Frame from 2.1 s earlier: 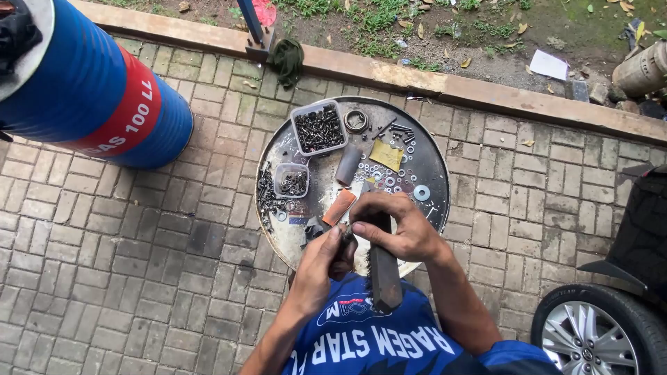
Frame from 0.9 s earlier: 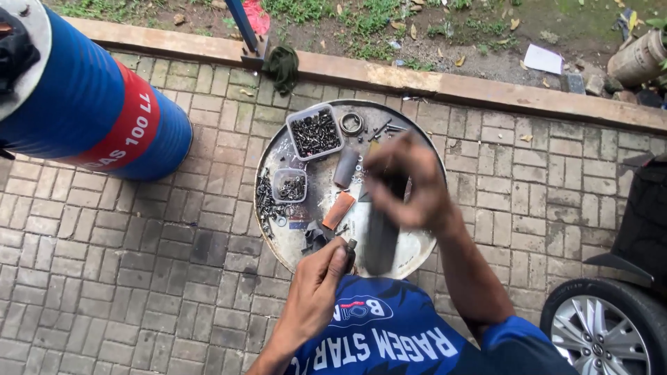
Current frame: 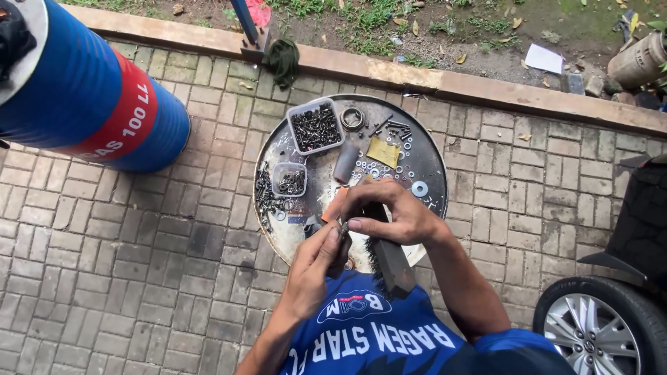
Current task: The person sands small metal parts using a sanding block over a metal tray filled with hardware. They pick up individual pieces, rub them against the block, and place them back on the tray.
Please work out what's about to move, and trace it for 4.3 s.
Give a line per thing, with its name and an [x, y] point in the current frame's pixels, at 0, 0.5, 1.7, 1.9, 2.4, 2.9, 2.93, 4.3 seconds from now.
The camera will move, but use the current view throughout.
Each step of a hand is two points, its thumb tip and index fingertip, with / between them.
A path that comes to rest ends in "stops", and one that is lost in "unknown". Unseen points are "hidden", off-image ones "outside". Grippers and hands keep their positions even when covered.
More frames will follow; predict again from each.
black wire brush: [385, 253] [383, 208] [381, 284] hidden [388, 237] [388, 256] [387, 254] [379, 285]
small dark metal part: [343, 233] [345, 240] [349, 247] [353, 248] [345, 252] [340, 254] [341, 255] [352, 248]
left hand: [338, 231]/[340, 257] [341, 239]/[346, 263] [344, 249]/[356, 267] [349, 249]/[347, 274] [340, 255]/[342, 276] [336, 257]/[345, 247] [335, 255]/[347, 246] [352, 242]/[363, 242]
right hand: [348, 225]/[342, 221] [377, 165]/[376, 150] [350, 236]/[346, 229] [372, 237]/[365, 230] [368, 166]/[362, 157] [374, 200]/[371, 209] [373, 199]/[370, 211] [359, 256]/[375, 250]

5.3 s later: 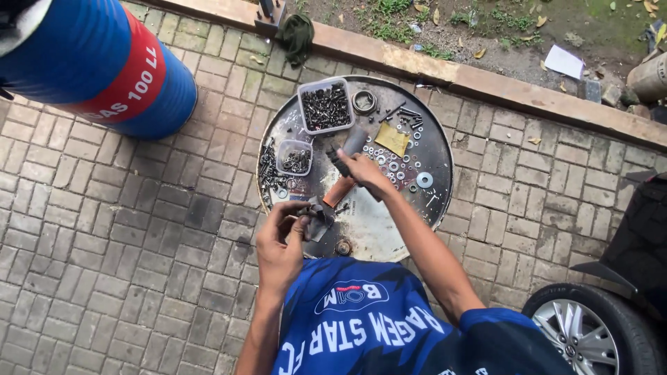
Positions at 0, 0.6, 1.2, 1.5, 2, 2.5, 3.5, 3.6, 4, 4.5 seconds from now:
black wire brush: [352, 172] [318, 170] stops
small dark metal part: [308, 214] [295, 230] [304, 226] [327, 233] [343, 228] hidden hidden hidden [273, 217] [275, 207]
orange sanding block: [338, 192] [338, 192] [341, 193] [344, 196] [349, 206] [348, 215] [215, 171] [212, 200] [174, 178] [193, 168]
left hand: [304, 214]/[308, 205] [297, 232]/[292, 222] [308, 232]/[305, 223] [326, 235]/[331, 226] [342, 231]/[347, 224] [338, 231]/[347, 228] [295, 227]/[306, 214] [289, 224]/[293, 216] [266, 215]/[288, 216] [268, 204]/[285, 206]
right hand: [335, 156]/[344, 171] [343, 192]/[345, 189] [340, 194]/[356, 176] [356, 204]/[354, 199] [369, 239]/[358, 229] [350, 267]/[348, 251] [311, 267]/[306, 229] [287, 268]/[284, 252] [272, 254]/[280, 232] [271, 257]/[278, 231]

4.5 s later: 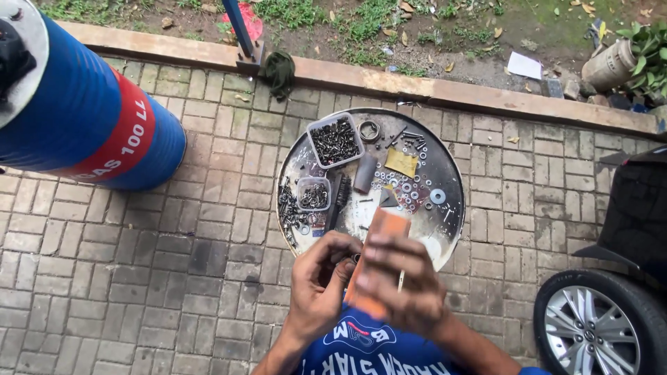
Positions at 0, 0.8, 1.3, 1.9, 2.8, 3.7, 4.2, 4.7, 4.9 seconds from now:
small dark metal part: [354, 258] hidden hidden hidden [358, 260] [347, 236] [355, 238] [360, 245] [365, 247]
orange sanding block: [377, 262] [378, 271] [368, 277] [388, 238] [385, 258] [395, 223] [386, 233] [386, 258] [414, 214]
left hand: [352, 257]/[360, 255] [355, 253]/[364, 260] [345, 259]/[358, 266] [351, 258]/[357, 258] [354, 260]/[366, 259] [344, 240]/[349, 229] [356, 243]/[355, 234] [362, 250]/[362, 241] [359, 247]/[367, 234]
right hand: [357, 307]/[361, 282] [383, 325]/[360, 300] [357, 312]/[348, 303] [372, 271]/[367, 255] [358, 295]/[368, 279] [392, 239]/[388, 228] [371, 266]/[377, 246] [363, 285]/[363, 278] [401, 240]/[394, 228]

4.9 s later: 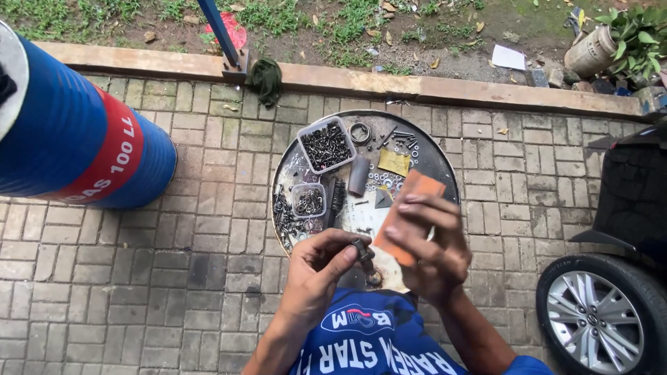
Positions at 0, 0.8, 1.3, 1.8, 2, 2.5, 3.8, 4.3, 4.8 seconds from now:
small dark metal part: [362, 253] [367, 285] [368, 288] [376, 291] [372, 285] [363, 269] hidden hidden hidden
orange sanding block: [409, 217] [422, 243] [426, 237] [421, 232] [396, 270] [388, 276] [392, 273] [389, 277] [372, 283]
left hand: [356, 253]/[364, 240] [366, 274]/[373, 278] [364, 277]/[381, 285] [372, 284]/[381, 290] [371, 279]/[375, 272] [359, 271]/[368, 272] [374, 282]/[375, 274] [371, 277]/[378, 272] [356, 278]/[361, 267]
right hand: [398, 244]/[389, 232] [403, 268]/[392, 269] [406, 257]/[394, 263] [403, 264]/[394, 257] [389, 300]/[373, 301] [367, 314]/[367, 300] [397, 316]/[376, 303] [392, 329]/[374, 305] [384, 331]/[352, 310]

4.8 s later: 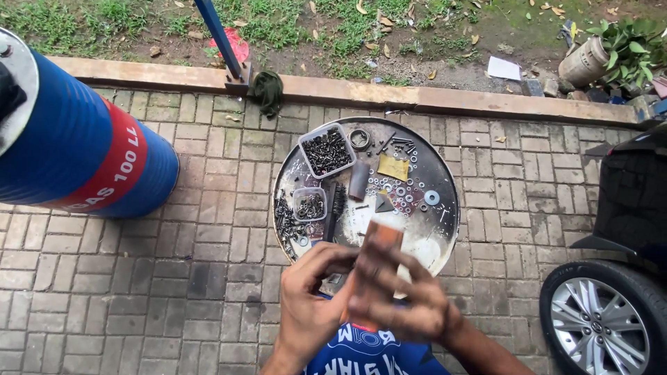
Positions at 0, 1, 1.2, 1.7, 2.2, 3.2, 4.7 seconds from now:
small dark metal part: hidden hidden hidden [364, 265] [351, 246] [354, 257] [364, 250]
orange sanding block: [373, 274] [382, 243] [385, 240] [387, 214] [378, 227] [395, 243] [400, 241]
left hand: [358, 269]/[362, 258] [358, 254]/[367, 263] [352, 252]/[359, 272] [358, 252]/[363, 277] [353, 253]/[361, 243] [359, 261]/[356, 257] [366, 256]/[367, 243]
right hand: [386, 320]/[354, 300] [377, 295]/[363, 266] [372, 282]/[365, 262] [384, 248]/[376, 236] [398, 243]/[384, 222] [381, 278]/[370, 262] [384, 284]/[377, 264]

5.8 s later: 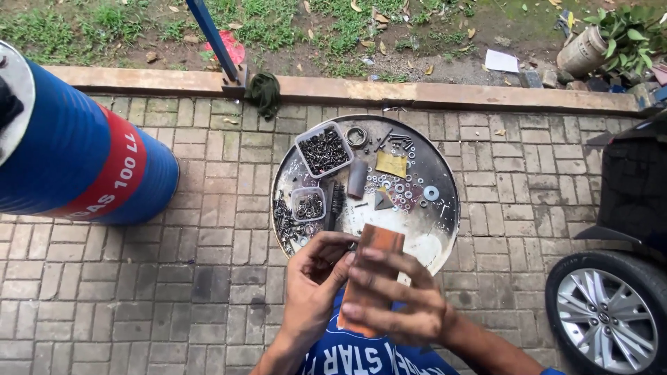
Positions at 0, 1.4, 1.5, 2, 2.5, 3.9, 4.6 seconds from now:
orange sanding block: [371, 279] [384, 237] [369, 270] [372, 273] [377, 272] [416, 206] [387, 250]
right hand: [363, 328]/[349, 308] [383, 270]/[362, 256] [367, 310]/[346, 295] [381, 314]/[349, 301] [376, 314]/[354, 299] [411, 234]/[399, 218] [387, 290]/[364, 276]

